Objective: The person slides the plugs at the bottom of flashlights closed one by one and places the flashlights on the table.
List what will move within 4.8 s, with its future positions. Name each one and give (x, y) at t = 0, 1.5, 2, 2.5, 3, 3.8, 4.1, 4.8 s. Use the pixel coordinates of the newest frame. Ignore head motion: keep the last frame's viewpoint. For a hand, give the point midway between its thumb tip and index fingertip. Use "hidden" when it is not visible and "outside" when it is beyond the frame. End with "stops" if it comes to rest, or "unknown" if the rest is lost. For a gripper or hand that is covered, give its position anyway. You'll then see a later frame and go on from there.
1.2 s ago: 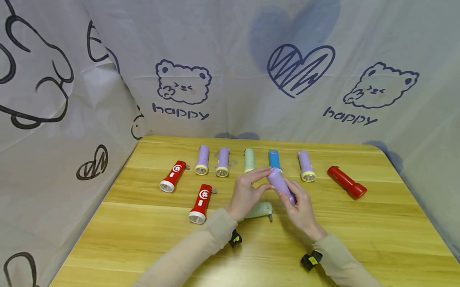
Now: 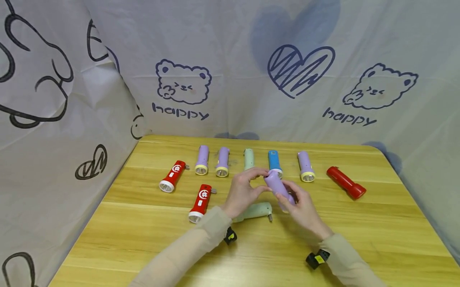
purple flashlight with yellow rim: (280, 190) (304, 201) (314, 203) (312, 209) (311, 211) (317, 213) (319, 214) (314, 210)
left hand: (267, 179) (270, 184) (268, 191) (264, 195) (263, 198) stops
right hand: (274, 186) (295, 194) (303, 197) (304, 205) (304, 208) (309, 209) (311, 210) (307, 207)

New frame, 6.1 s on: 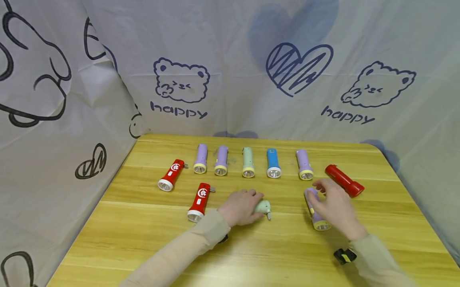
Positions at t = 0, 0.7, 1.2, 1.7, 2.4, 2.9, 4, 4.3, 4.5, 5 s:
pale green flashlight with yellow rim: (252, 209) (252, 209) (252, 209) (252, 208) (254, 190) (254, 178) (248, 177) stops
left hand: (260, 202) (255, 207) (252, 208) (252, 208) (256, 189) (258, 176) (248, 178) stops
right hand: (305, 187) (282, 193) (274, 195) (274, 193) (281, 178) (276, 167) (262, 166) (261, 168) stops

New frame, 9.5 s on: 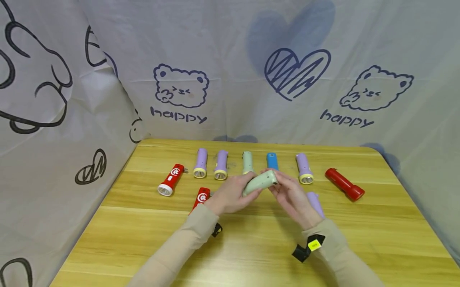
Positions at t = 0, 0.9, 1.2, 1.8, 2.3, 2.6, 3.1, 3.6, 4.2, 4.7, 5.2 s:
pale green flashlight with yellow rim: (257, 184) (264, 199) (271, 203) (279, 210) stops
left hand: (257, 184) (266, 196) (271, 199) (276, 206) (275, 205) (276, 207) (277, 206) (278, 205) (278, 205) (276, 205) (270, 203)
right hand: (267, 170) (276, 169) (287, 171) (302, 180) (302, 183) (301, 183) (299, 185) (297, 185) (296, 185) (300, 186) (311, 184)

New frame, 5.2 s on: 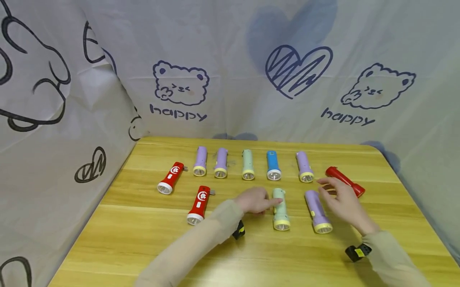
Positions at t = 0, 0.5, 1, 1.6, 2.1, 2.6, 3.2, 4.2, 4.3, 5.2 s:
all-red flashlight: (346, 182) (346, 182) (346, 182) (344, 182) (343, 181) (342, 183) (335, 177) (294, 179) (291, 180) (276, 184)
left hand: (271, 202) (273, 182) (275, 181) (298, 189) (307, 199) (303, 200) (291, 190) (266, 165) (266, 164) (263, 167)
right hand: (312, 182) (327, 175) (332, 172) (331, 176) (329, 179) (329, 182) (322, 173) (284, 169) (281, 170) (265, 180)

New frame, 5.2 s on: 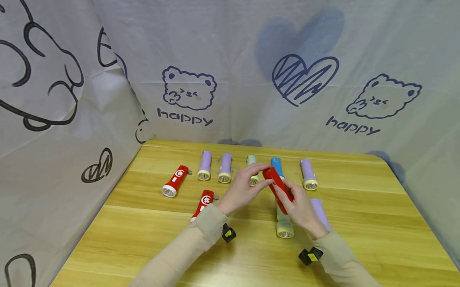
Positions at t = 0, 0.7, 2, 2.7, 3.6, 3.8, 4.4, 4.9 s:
all-red flashlight: (281, 189) (278, 192) (276, 194) (275, 194) (273, 197) (273, 197) (270, 198) (265, 201)
left hand: (268, 172) (266, 176) (266, 177) (263, 177) (262, 181) (262, 180) (257, 180) (254, 181)
right hand: (270, 186) (268, 186) (268, 188) (267, 188) (265, 189) (265, 189) (265, 191) (259, 196)

